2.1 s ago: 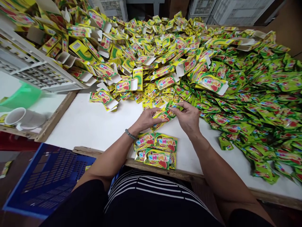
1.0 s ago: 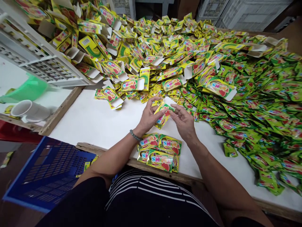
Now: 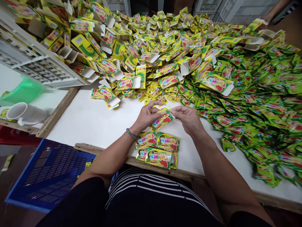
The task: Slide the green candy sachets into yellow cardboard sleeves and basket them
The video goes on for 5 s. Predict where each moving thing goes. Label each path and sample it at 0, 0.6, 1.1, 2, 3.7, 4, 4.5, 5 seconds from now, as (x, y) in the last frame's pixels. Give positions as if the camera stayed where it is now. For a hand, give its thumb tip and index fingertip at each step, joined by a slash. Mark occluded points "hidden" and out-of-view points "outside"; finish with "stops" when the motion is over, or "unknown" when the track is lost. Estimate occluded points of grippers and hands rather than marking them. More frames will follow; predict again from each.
yellow cardboard sleeve: (162, 120) (160, 119) (157, 120) hidden (146, 126) stops
yellow cardboard sleeve: (127, 83) (127, 83) (127, 83) (127, 83) (128, 85) (160, 107) (165, 115) (163, 121)
yellow candy sachet: hidden hidden hidden (162, 111) (173, 113) (180, 105) (177, 111) hidden
green candy sachet: hidden hidden hidden (183, 110) (181, 111) (192, 105) (186, 107) (179, 110)
left hand: (169, 113)/(164, 106) (165, 112)/(163, 106) (166, 113)/(161, 102) (158, 117)/(155, 115) (130, 91)/(129, 80) (161, 112)/(162, 100) (169, 121)/(169, 108) (173, 118)/(167, 115)
right hand: (169, 111)/(170, 112) (169, 114)/(166, 113) (164, 114)/(160, 108) (180, 110)/(177, 106) (178, 110)/(180, 109) (188, 104)/(192, 104) (181, 105)/(185, 106) (175, 109)/(177, 108)

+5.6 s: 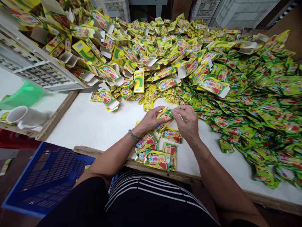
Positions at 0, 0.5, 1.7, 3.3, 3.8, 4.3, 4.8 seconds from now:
yellow cardboard sleeve: (163, 119) (161, 117) (163, 121) (164, 133) stops
yellow candy sachet: hidden hidden hidden (157, 112) (164, 115) (166, 113) (163, 109)
green candy sachet: hidden hidden hidden (180, 117) (172, 116) (172, 116) (173, 110)
left hand: (173, 120)/(171, 114) (169, 113)/(162, 104) (170, 114)/(164, 108) (159, 108)/(154, 106) (169, 109)/(164, 112) (174, 114)/(165, 113) (167, 105)/(162, 111)
right hand: (173, 112)/(170, 112) (171, 113)/(168, 112) (171, 114)/(168, 113) (176, 113)/(179, 112) (173, 110)/(179, 113) (170, 109)/(176, 114) (171, 110)/(175, 113)

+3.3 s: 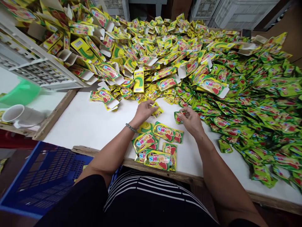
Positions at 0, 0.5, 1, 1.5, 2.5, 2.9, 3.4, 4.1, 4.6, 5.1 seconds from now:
yellow cardboard sleeve: hidden hidden hidden hidden hidden (152, 111) (147, 118) (168, 112) (165, 112) (163, 110)
yellow cardboard sleeve: (213, 85) (213, 85) (213, 85) (213, 85) (202, 85) (210, 86) stops
yellow candy sachet: (157, 112) (165, 115) (166, 113) (163, 109) hidden hidden (171, 118) hidden hidden hidden
green candy sachet: (180, 117) (173, 116) (172, 115) (173, 110) hidden hidden (179, 117) hidden hidden hidden
left hand: (159, 108)/(154, 106) (169, 109)/(165, 112) (174, 114)/(166, 113) (168, 105)/(163, 111) (152, 103)/(152, 103) (152, 99)/(150, 100) (155, 109)/(154, 107) (166, 124)/(166, 110) (167, 123)/(165, 110) (166, 119)/(162, 107)
right hand: (177, 113)/(179, 112) (173, 110)/(179, 113) (170, 109)/(176, 114) (171, 110)/(175, 113) (198, 87)/(197, 88) (156, 121)/(153, 121) (175, 113)/(179, 113) (172, 112)/(171, 100) (167, 117)/(169, 102) (173, 114)/(169, 113)

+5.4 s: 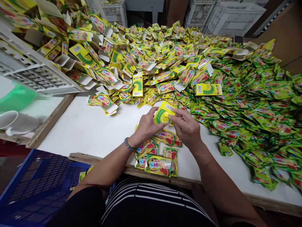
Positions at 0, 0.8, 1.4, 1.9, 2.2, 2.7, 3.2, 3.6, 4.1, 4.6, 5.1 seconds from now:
yellow cardboard sleeve: (164, 114) (164, 122) (165, 120) (165, 111) (165, 112) (155, 109) (155, 113) (161, 124) (161, 122) (163, 121) (166, 122)
yellow candy sachet: hidden hidden hidden hidden hidden (173, 121) (184, 106) (176, 118) hidden hidden hidden
green candy sachet: hidden hidden hidden hidden hidden (181, 122) (196, 109) (185, 116) (176, 111) (177, 111) (177, 114)
left hand: (168, 123)/(162, 111) (169, 118)/(173, 111) (167, 126)/(170, 104) (168, 117)/(165, 111) (167, 115)/(165, 110) (163, 111)/(158, 108) (161, 117)/(157, 116) (167, 123)/(165, 123) (167, 120)/(166, 122) (168, 119)/(169, 117) (169, 123)/(170, 120)
right hand: (173, 120)/(166, 118) (173, 117)/(170, 110) (173, 116)/(171, 111) (173, 114)/(168, 115) (166, 117)/(165, 113) (177, 114)/(182, 111) (188, 108)/(191, 106) (180, 114)/(178, 113) (171, 109)/(173, 106) (175, 114)/(176, 106) (174, 116)/(175, 111)

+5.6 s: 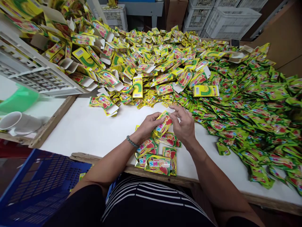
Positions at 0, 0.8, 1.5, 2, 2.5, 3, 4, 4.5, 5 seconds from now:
yellow cardboard sleeve: (162, 125) (161, 121) (162, 124) (161, 122) (164, 140) (160, 144) stops
yellow cardboard sleeve: (206, 91) (206, 91) (206, 91) (206, 91) (201, 88) (183, 97) (148, 116) stops
yellow cardboard sleeve: (165, 89) (165, 89) (165, 89) (165, 89) (165, 89) (165, 89) (162, 100) stops
left hand: (168, 118)/(167, 119) (168, 116)/(161, 108) (169, 119)/(163, 112) (162, 112)/(157, 108) (170, 140)/(170, 136) (159, 116)/(157, 117) (151, 109)/(147, 113) (151, 108)/(147, 111) (150, 107)/(146, 110)
right hand: (171, 115)/(168, 108) (169, 115)/(166, 108) (169, 119)/(168, 116) (165, 119)/(162, 112) (195, 90)/(208, 83) (190, 95)/(195, 85) (169, 106)/(167, 104) (168, 103)/(169, 103) (170, 126)/(166, 126)

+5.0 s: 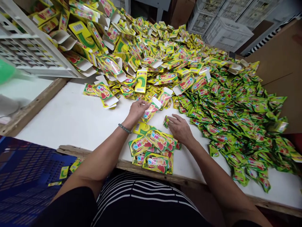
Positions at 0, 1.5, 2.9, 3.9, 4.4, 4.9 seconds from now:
yellow cardboard sleeve: (151, 110) (155, 113) (154, 115) (151, 114) (155, 118) (158, 120)
green candy sachet: (167, 122) (175, 117) (167, 109) hidden hidden hidden
yellow candy sachet: hidden hidden hidden (170, 108) (174, 114) (168, 112)
left hand: (152, 103)/(148, 107) (156, 107)/(152, 108) (160, 109)/(155, 111) (156, 109)/(151, 109) (160, 113)/(154, 112) (166, 115)/(159, 113)
right hand: (169, 125)/(164, 124) (174, 119)/(172, 114) (163, 111)/(166, 109) (168, 106)/(171, 105) (177, 109)/(181, 107) (170, 109)/(173, 106)

